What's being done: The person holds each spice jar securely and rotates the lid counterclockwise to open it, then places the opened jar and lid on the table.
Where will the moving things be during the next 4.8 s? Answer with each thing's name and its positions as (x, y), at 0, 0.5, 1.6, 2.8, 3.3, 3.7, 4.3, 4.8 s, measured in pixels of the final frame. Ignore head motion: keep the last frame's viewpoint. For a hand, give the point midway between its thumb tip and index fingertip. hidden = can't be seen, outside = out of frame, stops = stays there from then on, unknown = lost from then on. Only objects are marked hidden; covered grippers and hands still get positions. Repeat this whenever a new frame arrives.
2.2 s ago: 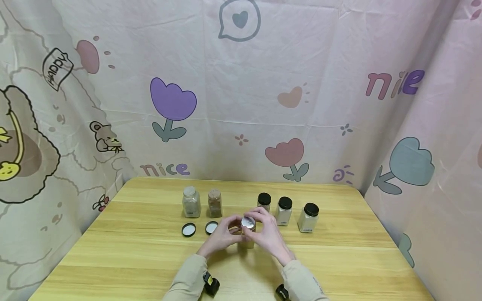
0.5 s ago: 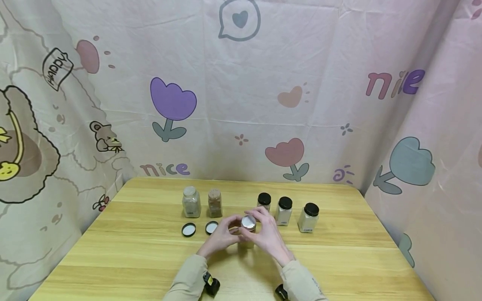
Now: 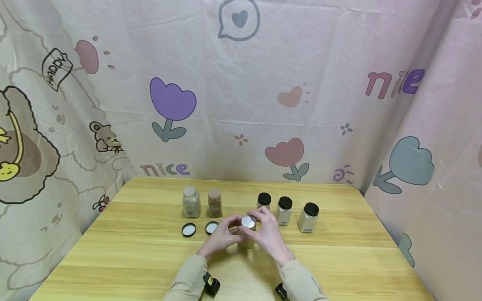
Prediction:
glass jar of yellow spice: (248, 238) (248, 238) (241, 219) (238, 205) stops
silver jar lid: (249, 222) (249, 222) (257, 215) (250, 223) (245, 227) (239, 228) (236, 228) (234, 228)
left hand: (244, 233) (244, 232) (236, 214) (224, 206) (219, 212) (216, 214) stops
right hand: (239, 224) (240, 224) (248, 215) (244, 228) (239, 231) (234, 232) stops

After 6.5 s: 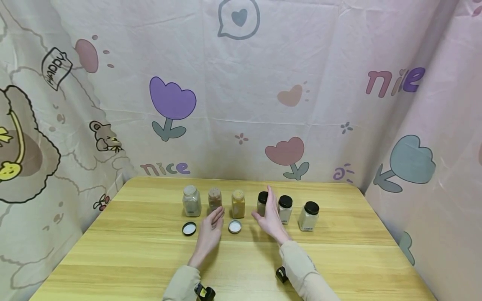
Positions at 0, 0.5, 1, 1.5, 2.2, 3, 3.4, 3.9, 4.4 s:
glass jar of grey-brown spice: (261, 210) (259, 216) (257, 231) (256, 238) (254, 240) stops
black jar lid: (264, 197) (261, 204) (259, 218) (257, 224) (254, 227) stops
left hand: (216, 215) (219, 215) (234, 214) (250, 221) (254, 226) (255, 228) (251, 227) stops
right hand: (257, 200) (257, 204) (252, 222) (250, 235) (248, 237) stops

